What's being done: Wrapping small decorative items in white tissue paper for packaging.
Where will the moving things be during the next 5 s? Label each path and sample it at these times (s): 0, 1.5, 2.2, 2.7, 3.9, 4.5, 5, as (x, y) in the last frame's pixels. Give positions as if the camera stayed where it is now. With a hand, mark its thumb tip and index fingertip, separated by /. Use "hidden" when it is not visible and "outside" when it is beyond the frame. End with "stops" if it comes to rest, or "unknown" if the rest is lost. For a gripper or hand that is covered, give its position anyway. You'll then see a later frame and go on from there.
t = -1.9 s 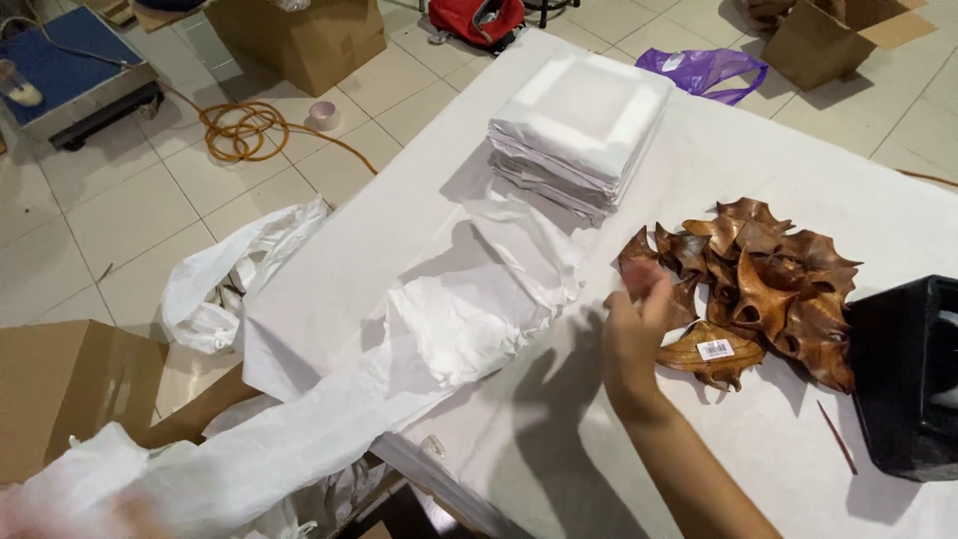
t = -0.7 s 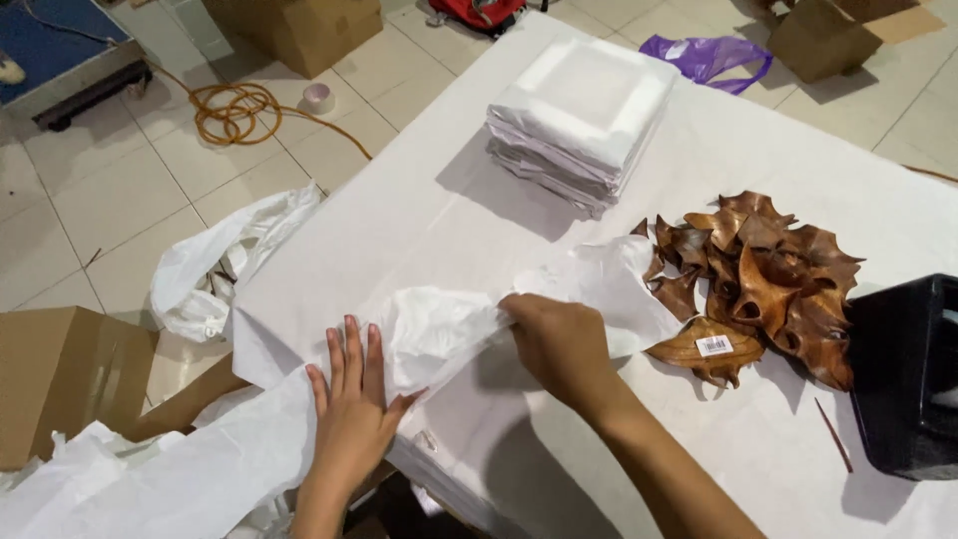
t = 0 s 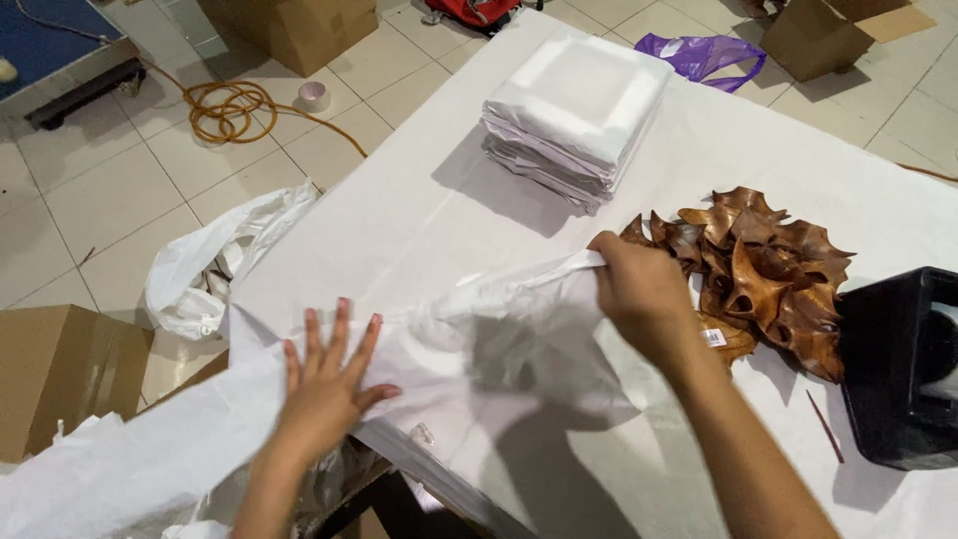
long white tissue paper strip: (337, 367) (439, 368) (434, 378) (441, 371) (433, 366) (430, 365) (402, 358)
left hand: (399, 386)/(372, 310) (262, 299)/(284, 291) (586, 404)/(586, 349) (588, 402)/(591, 350) (555, 386)/(564, 330) (489, 370)/(510, 322) (536, 386)/(550, 338)
right hand: (601, 264)/(592, 265) (758, 430)/(743, 411) (718, 421)/(701, 422) (679, 434)/(643, 395) (717, 449)/(670, 434) (740, 487)/(739, 466) (541, 381)/(567, 367)

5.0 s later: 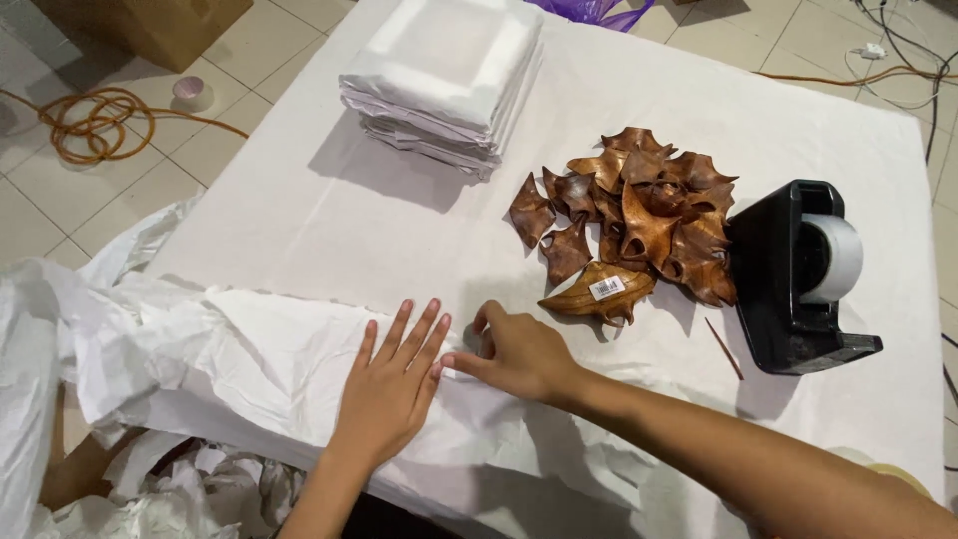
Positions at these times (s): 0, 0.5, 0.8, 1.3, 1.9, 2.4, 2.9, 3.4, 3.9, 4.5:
long white tissue paper strip: (284, 371) (267, 363) (256, 365) (249, 359) (207, 339) stops
small torn piece of white tissue paper: hidden hidden hidden hidden (530, 422) (527, 414) (530, 409) (531, 406) (527, 402) (513, 391)
small dark brown shell-shaped ornament: (564, 250) (564, 250) (564, 250) (564, 250) (564, 250) (564, 250) (564, 250) (564, 250) (553, 257) (559, 362)
golden-brown shell ornament with barcode label: (602, 293) (602, 293) (602, 293) (602, 293) (602, 293) (584, 297) (585, 301) (617, 318) stops
left hand: (441, 368)/(448, 317) (428, 362)/(439, 312) (426, 359)/(436, 309) (422, 352)/(423, 302) (367, 355)/(343, 300) (520, 455)/(497, 378) (523, 455)/(496, 375) (526, 457)/(493, 373) (523, 451)/(491, 368) (493, 426)/(451, 348)
right hand: (445, 362)/(476, 340) (438, 346)/(471, 375) (443, 346)/(461, 372) (451, 406)/(488, 403) (514, 293)/(519, 271) (608, 342)/(589, 280) (595, 317)/(598, 283) (616, 251)/(608, 213) (534, 284)/(547, 234) (567, 356)/(568, 328)

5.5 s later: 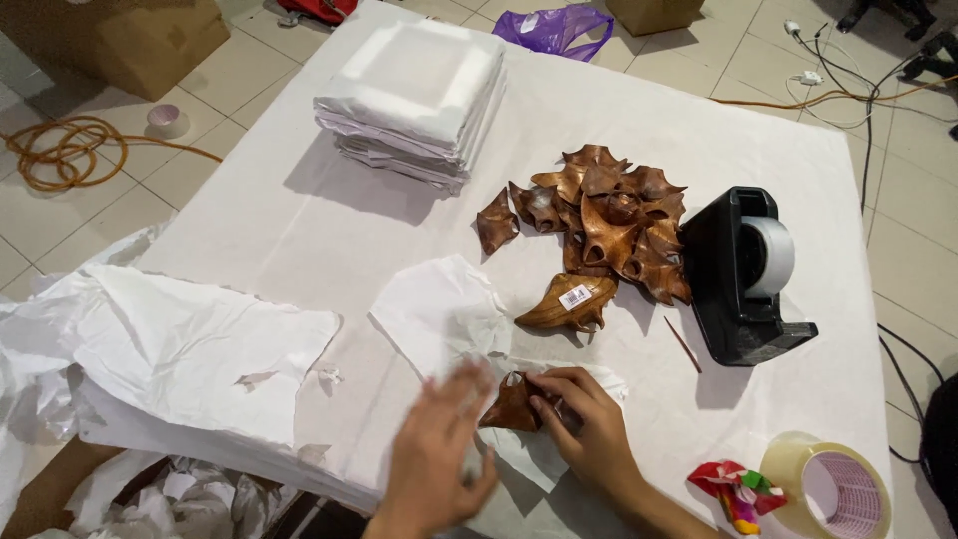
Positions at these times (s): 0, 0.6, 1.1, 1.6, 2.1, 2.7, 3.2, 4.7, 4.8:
small torn piece of white tissue paper: (476, 355) (484, 357) (484, 352) (482, 351) (484, 355) (468, 346) (456, 348) (508, 343) (531, 358)
small dark brown shell-shaped ornament: (513, 404) (526, 399) (529, 387) (519, 388) (527, 389) hidden hidden hidden hidden
left hand: (488, 438)/(487, 371) (482, 472)/(525, 399) (527, 440)/(518, 409) (507, 414)/(528, 396) (523, 429)/(535, 403) (524, 435)/(521, 415) (528, 421)/(515, 405) (512, 420)/(517, 387) (531, 429)/(531, 384)
right hand: (535, 402)/(528, 375) (572, 467)/(530, 405) (542, 412)/(541, 405) (554, 403)/(560, 392) (587, 396)/(604, 403) (531, 386)/(533, 395) (542, 418)/(521, 388) (530, 424)/(523, 396) (537, 424)/(527, 396)

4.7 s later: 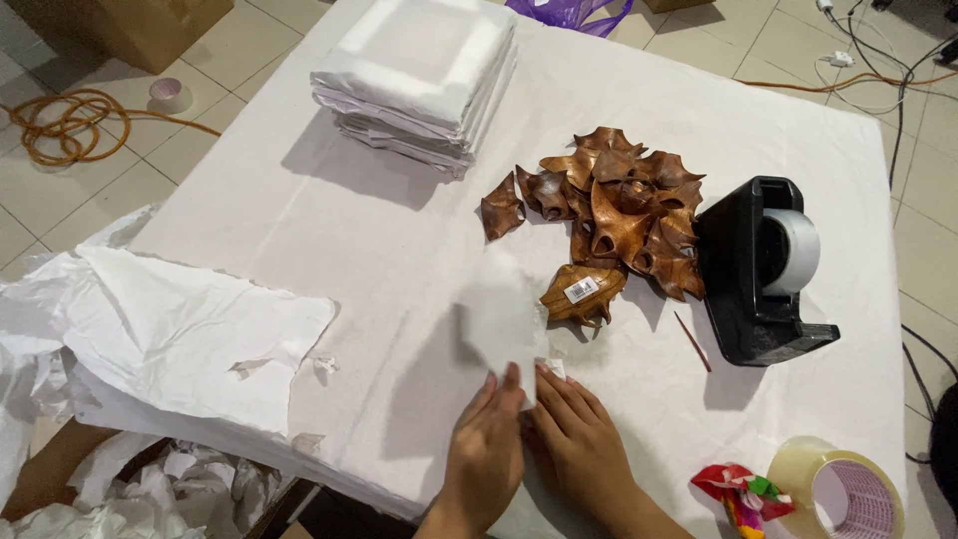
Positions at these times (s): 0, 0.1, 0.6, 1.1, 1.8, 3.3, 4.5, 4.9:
small torn piece of white tissue paper: (509, 337) (532, 353) (570, 332) (575, 344) (573, 338) (544, 377) (548, 399) (559, 383)
left hand: (511, 415)/(517, 383) (530, 426)/(531, 381) (567, 456)/(548, 392) (542, 426)/(534, 377) (533, 396)/(532, 379) (523, 433)/(525, 435) (543, 436)/(503, 356) (514, 411)/(516, 400)
right hand: (530, 420)/(523, 391) (537, 420)/(528, 390) (553, 406)/(563, 418) (568, 379)/(591, 420) (571, 369)/(617, 411) (548, 425)/(560, 361) (556, 411)/(549, 372) (567, 389)/(564, 358)

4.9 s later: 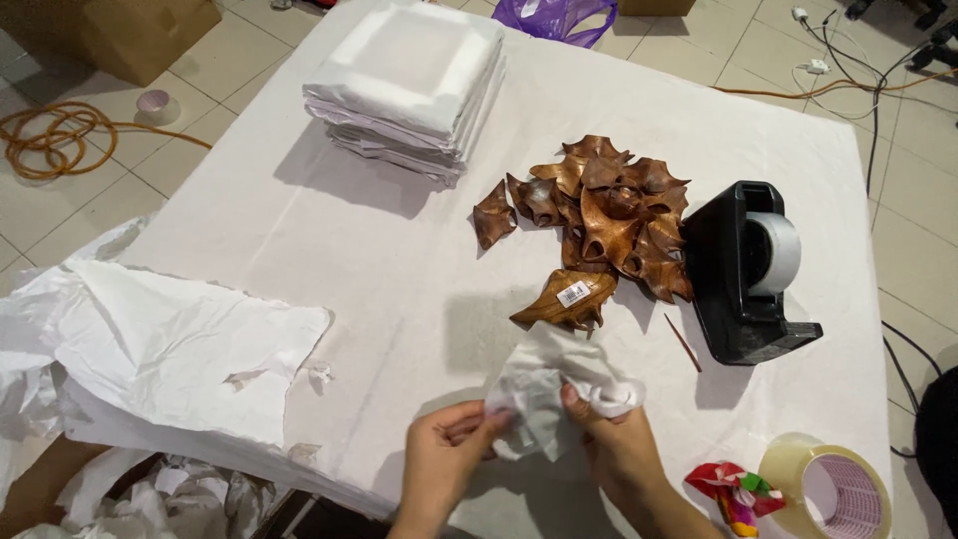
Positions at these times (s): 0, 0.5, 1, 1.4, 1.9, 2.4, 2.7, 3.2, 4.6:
small torn piece of white tissue paper: (554, 389) (548, 386) (532, 387) (523, 388) (519, 382) (511, 379) (519, 382) (520, 371) (523, 383)
left hand: (511, 418)/(513, 407) (485, 421)/(499, 378) (501, 407)/(468, 363) (509, 401)/(497, 360) (512, 387)/(500, 345) (507, 386)/(499, 347) (498, 379)/(498, 339) (488, 363)/(493, 329) (515, 382)/(482, 328)
right hand: (562, 394)/(558, 364) (561, 381)/(560, 355) (536, 388)/(528, 369) (529, 409)/(536, 352) (513, 435)/(535, 342) (524, 426)/(510, 373) (527, 422)/(513, 384) (526, 411)/(514, 372) (705, 339)/(707, 322)

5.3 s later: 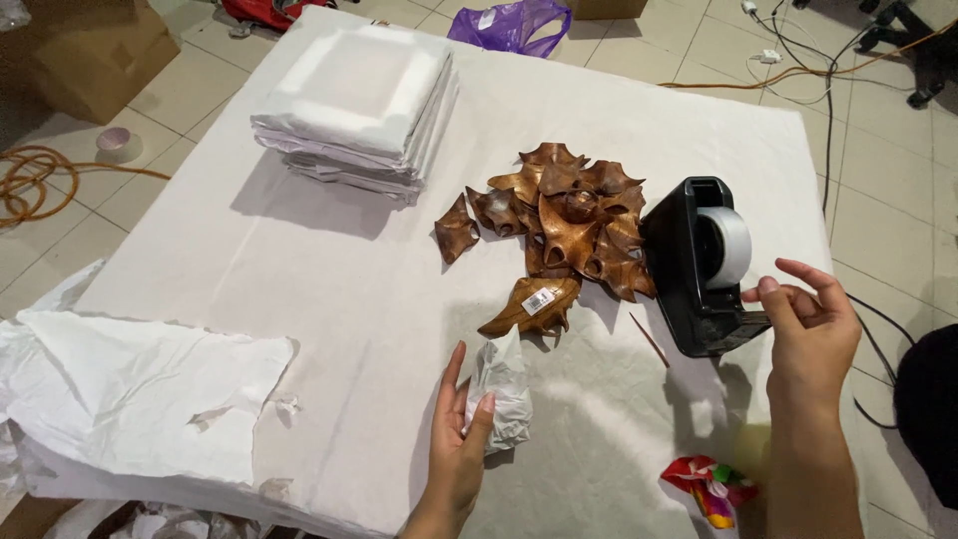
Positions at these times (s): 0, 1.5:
right hand: (764, 281)/(776, 266) (565, 405)/(555, 385)

